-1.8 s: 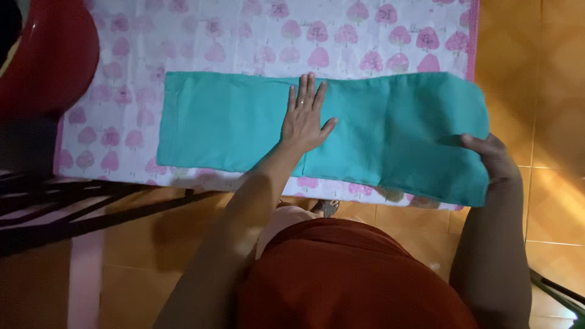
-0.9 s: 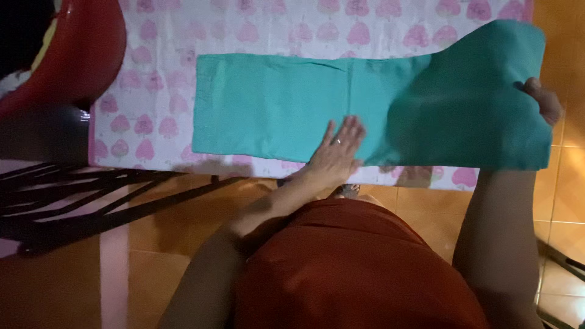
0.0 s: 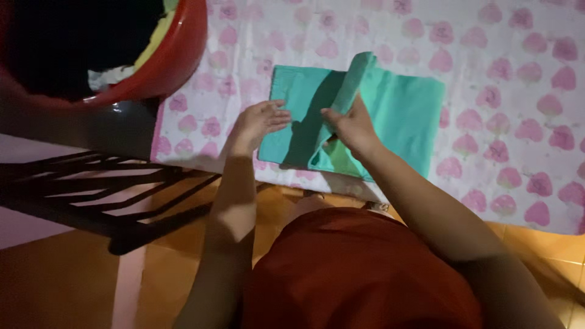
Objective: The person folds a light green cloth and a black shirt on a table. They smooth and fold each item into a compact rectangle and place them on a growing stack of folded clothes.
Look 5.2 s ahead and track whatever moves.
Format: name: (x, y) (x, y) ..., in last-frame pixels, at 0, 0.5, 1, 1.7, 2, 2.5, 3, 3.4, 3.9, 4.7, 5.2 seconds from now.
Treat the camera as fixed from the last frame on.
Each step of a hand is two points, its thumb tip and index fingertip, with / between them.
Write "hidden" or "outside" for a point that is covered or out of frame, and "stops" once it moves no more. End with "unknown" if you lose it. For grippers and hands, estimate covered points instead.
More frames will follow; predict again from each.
light green cloth: (366, 121) (355, 114) (354, 110) (352, 119) (349, 122) (347, 123) (344, 115) (349, 119) (349, 120) (356, 120) (358, 115)
left hand: (274, 101)/(284, 102) (273, 90)/(267, 97) (288, 86)/(275, 88) (293, 78)/(277, 84) (297, 59)/(278, 64) (292, 61)/(276, 65) (341, 135)/(339, 104) (317, 127)/(300, 96) (348, 124)/(350, 93) (369, 106)/(365, 77) (367, 136)/(363, 106)
right hand: (324, 110)/(335, 88) (278, 111)/(310, 71) (344, 128)/(344, 99) (423, 105)/(448, 85) (396, 96)/(409, 83) (401, 89)/(421, 83) (344, 134)/(359, 100) (371, 133)/(410, 104) (412, 138)/(439, 113) (413, 146)/(423, 98) (419, 139)/(435, 89)

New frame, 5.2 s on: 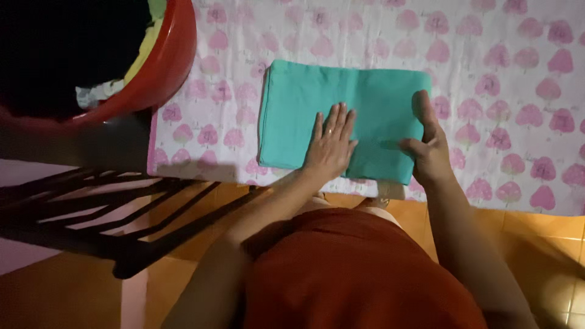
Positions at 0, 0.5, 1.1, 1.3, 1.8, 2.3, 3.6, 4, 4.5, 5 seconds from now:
light green cloth: (344, 122) (322, 125) (310, 115) (305, 114) (305, 120) (306, 123) (314, 119) stops
left hand: (355, 143)/(349, 112) (298, 146)/(309, 134) (260, 111)/(265, 115) (272, 118)/(270, 118) (269, 115)/(263, 119) (277, 112)/(281, 98) (305, 111)/(296, 76) (310, 106)/(297, 76) (305, 104)/(294, 74) (287, 117)/(267, 112)
right hand: (406, 146)/(420, 93) (346, 147)/(365, 89) (265, 142)/(264, 88) (286, 137)/(273, 114) (298, 139)/(313, 99) (335, 99)/(347, 62) (301, 111)/(316, 72) (301, 116)/(335, 77) (318, 162)/(338, 116) (340, 125)/(353, 112)

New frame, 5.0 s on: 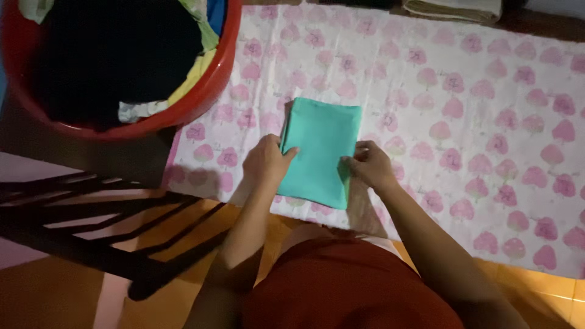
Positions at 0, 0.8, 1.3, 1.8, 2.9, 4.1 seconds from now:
light green cloth: (320, 153) (319, 139) (329, 134) outside outside outside
left hand: (297, 147)/(277, 140) (295, 142)/(282, 121) (306, 128)/(302, 103) (248, 0)/outside outside outside
right hand: (346, 160)/(359, 148) (351, 141)/(345, 130) (364, 128)/(354, 104) outside outside outside

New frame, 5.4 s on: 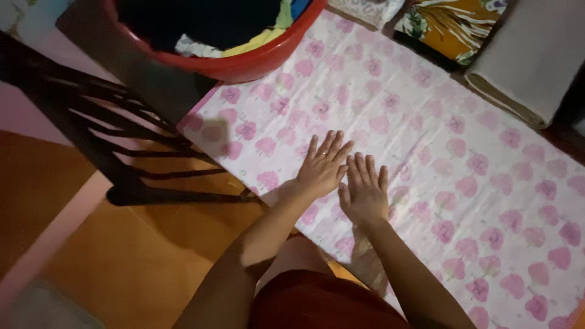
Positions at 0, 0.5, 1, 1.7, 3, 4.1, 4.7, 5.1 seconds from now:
black shirt: (197, 18) (197, 18) (197, 18) (266, 66) (399, 192) (392, 198) (396, 197) (425, 222)
left hand: (346, 167)/(351, 141) (292, 100)/(299, 91) (249, 66)/(244, 54) (347, 138)/(351, 116) (362, 181)/(376, 172) (348, 127)/(344, 126) (404, 219)/(409, 214) (340, 169)/(357, 150)
right hand: (342, 186)/(352, 157) (312, 150)/(314, 117) (278, 128)/(270, 73) (318, 121)/(320, 100) (487, 261)/(490, 254) (485, 282)/(510, 281) (395, 238)/(431, 204) (506, 276)/(534, 266)

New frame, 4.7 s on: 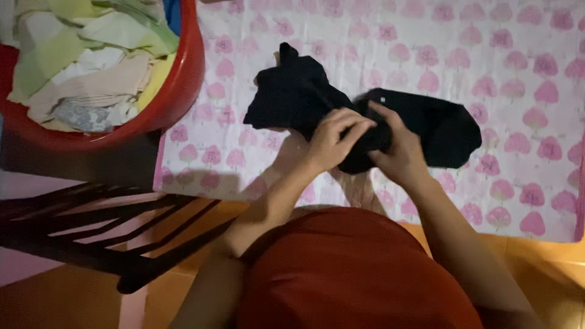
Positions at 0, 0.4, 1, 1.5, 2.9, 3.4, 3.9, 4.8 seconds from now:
black shirt: (361, 119) (394, 125) (375, 126) (391, 128) (379, 103) (376, 120) (368, 118) (366, 123)
left hand: (366, 129)/(368, 123) (294, 126)/(295, 101) (327, 91)/(338, 88) (345, 102)/(362, 90) (253, 70)/(263, 70) (288, 113)/(289, 96) (361, 108)/(355, 104) (357, 119)/(331, 129)
right hand: (367, 150)/(375, 102) (470, 116)/(485, 92) (369, 139)/(377, 111) (370, 123)/(384, 75) (506, 100)/(487, 76) (458, 117)/(479, 100) (378, 147)/(376, 135) (381, 125)/(388, 116)

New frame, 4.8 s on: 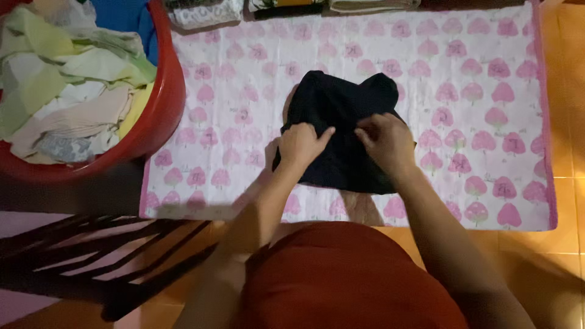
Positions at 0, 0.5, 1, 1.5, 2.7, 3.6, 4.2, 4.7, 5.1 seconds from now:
black shirt: (343, 133) (342, 124) (342, 119) (340, 139) (377, 129) (374, 138) (368, 141) (357, 142) (363, 140)
left hand: (335, 129)/(311, 141) (306, 104)/(313, 102) (250, 79)/(270, 75) (261, 112)/(261, 111) (333, 134)/(321, 126) (344, 108)/(343, 104) (359, 140)/(351, 123) (345, 97)/(349, 96) (360, 132)/(349, 120)
right hand: (356, 133)/(362, 124) (364, 105)/(369, 104) (429, 91)/(414, 90) (414, 118)/(418, 113) (469, 75)/(462, 83) (449, 100)/(449, 109) (425, 114)/(407, 98) (380, 139)/(365, 132) (405, 121)/(376, 113)

